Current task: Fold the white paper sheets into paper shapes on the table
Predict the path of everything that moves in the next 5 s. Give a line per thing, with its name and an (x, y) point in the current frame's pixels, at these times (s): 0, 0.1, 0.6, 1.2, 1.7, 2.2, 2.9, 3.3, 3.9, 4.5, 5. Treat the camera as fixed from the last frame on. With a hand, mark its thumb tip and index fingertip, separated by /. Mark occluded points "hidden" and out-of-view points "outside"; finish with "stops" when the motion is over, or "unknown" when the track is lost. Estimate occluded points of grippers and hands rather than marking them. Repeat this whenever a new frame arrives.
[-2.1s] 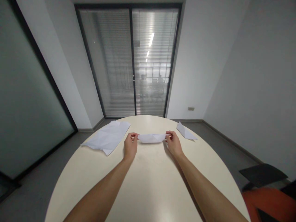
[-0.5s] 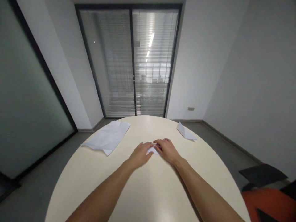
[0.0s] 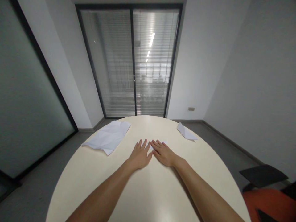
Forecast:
folded white paper shape: (151, 148) (151, 148) (153, 145) (152, 144) (153, 142) (153, 143) (156, 149) (153, 150) (156, 151) (151, 143) (150, 138)
left hand: (152, 153)/(151, 143) (152, 154)/(152, 143) (150, 150)/(151, 145) (145, 147)/(148, 140) (148, 146)/(150, 144) (146, 145)/(150, 140) (153, 154)/(158, 151) (153, 152)/(157, 150) (154, 155)/(159, 156) (151, 151)/(151, 144) (150, 151)/(148, 141)
right hand: (153, 151)/(150, 143) (154, 150)/(152, 142) (156, 148)/(155, 141) (156, 147)/(155, 142) (160, 144)/(156, 142) (163, 146)/(156, 141) (161, 149)/(152, 146) (154, 150)/(151, 142) (158, 145)/(155, 142) (156, 145)/(157, 143) (155, 146)/(155, 146)

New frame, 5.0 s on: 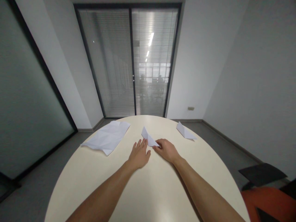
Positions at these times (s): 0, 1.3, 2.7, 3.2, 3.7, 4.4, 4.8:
folded white paper shape: (149, 138) (176, 132) stops
left hand: (149, 151)/(148, 141) (149, 151)/(147, 142) (124, 141)/(121, 134) (118, 139)/(118, 141) unknown
right hand: (154, 146)/(155, 146) (184, 136)/(182, 133) (159, 143)/(157, 140) (159, 145)/(156, 143) unknown

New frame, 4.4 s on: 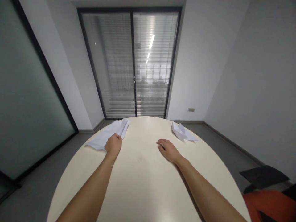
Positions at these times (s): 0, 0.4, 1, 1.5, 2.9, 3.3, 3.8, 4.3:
creased white paper sheet: (109, 135) (108, 131) (152, 147) (154, 150) (154, 156) (153, 155) stops
left hand: (119, 137)/(119, 138) (120, 131)/(121, 130) (157, 163)/(157, 164) (153, 157)/(151, 146) (151, 153)/(148, 144) (149, 152)/(146, 142) (148, 150)/(144, 141) (145, 148)/(142, 141)
right hand: (160, 146)/(157, 144) (159, 146)/(157, 144) (159, 139)/(157, 139) (155, 148)/(156, 148) (156, 147)/(159, 140) (155, 147)/(157, 140) (154, 147)/(156, 141) (158, 146)/(159, 140)

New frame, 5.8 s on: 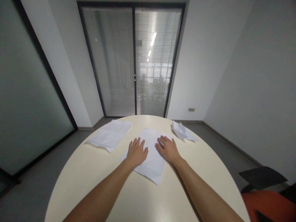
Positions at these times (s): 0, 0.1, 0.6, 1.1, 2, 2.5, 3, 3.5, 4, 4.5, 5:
creased white paper sheet: (149, 154) (150, 152) (150, 151) (149, 151) (150, 148) (152, 144) (153, 140) (153, 133) (152, 144) (153, 151) (152, 151)
left hand: (146, 148)/(144, 141) (145, 147)/(143, 140) (146, 148)/(146, 141) (145, 147)/(146, 142) (139, 140)/(142, 139) (138, 136)/(136, 130) (138, 137)/(138, 131) (134, 140)/(139, 136) (142, 141)/(143, 145) (148, 152)/(149, 143) (151, 152)/(148, 142)
right hand: (157, 145)/(157, 140) (154, 147)/(154, 141) (153, 149)/(152, 142) (153, 148)/(152, 144) (159, 144)/(157, 141) (166, 135)/(165, 137) (169, 133)/(168, 133) (170, 135)/(168, 133) (168, 137)/(162, 138) (157, 140)/(153, 138) (155, 148)/(156, 140)

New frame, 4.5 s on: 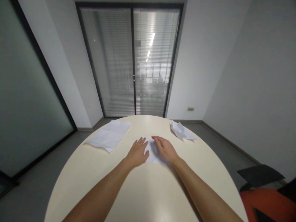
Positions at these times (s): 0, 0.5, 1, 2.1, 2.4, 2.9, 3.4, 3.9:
right hand: (156, 139)/(152, 138) (154, 147)/(155, 139) (149, 151)/(149, 141) (150, 149)/(151, 139) (149, 149)/(150, 139) stops

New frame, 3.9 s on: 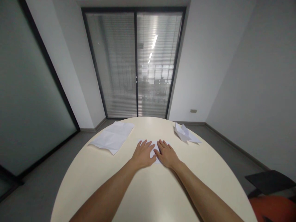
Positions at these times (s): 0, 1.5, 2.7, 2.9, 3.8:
creased white paper sheet: (155, 152) (153, 145) (153, 146) (154, 144) (153, 140)
left hand: (156, 156)/(155, 145) (146, 139)/(149, 146) (149, 148)/(145, 140) (153, 149)/(151, 142) (152, 144)/(151, 148)
right hand: (155, 150)/(158, 142) (168, 147)/(164, 147) (156, 154)/(157, 143) (158, 152)/(158, 143) (164, 147)/(160, 145)

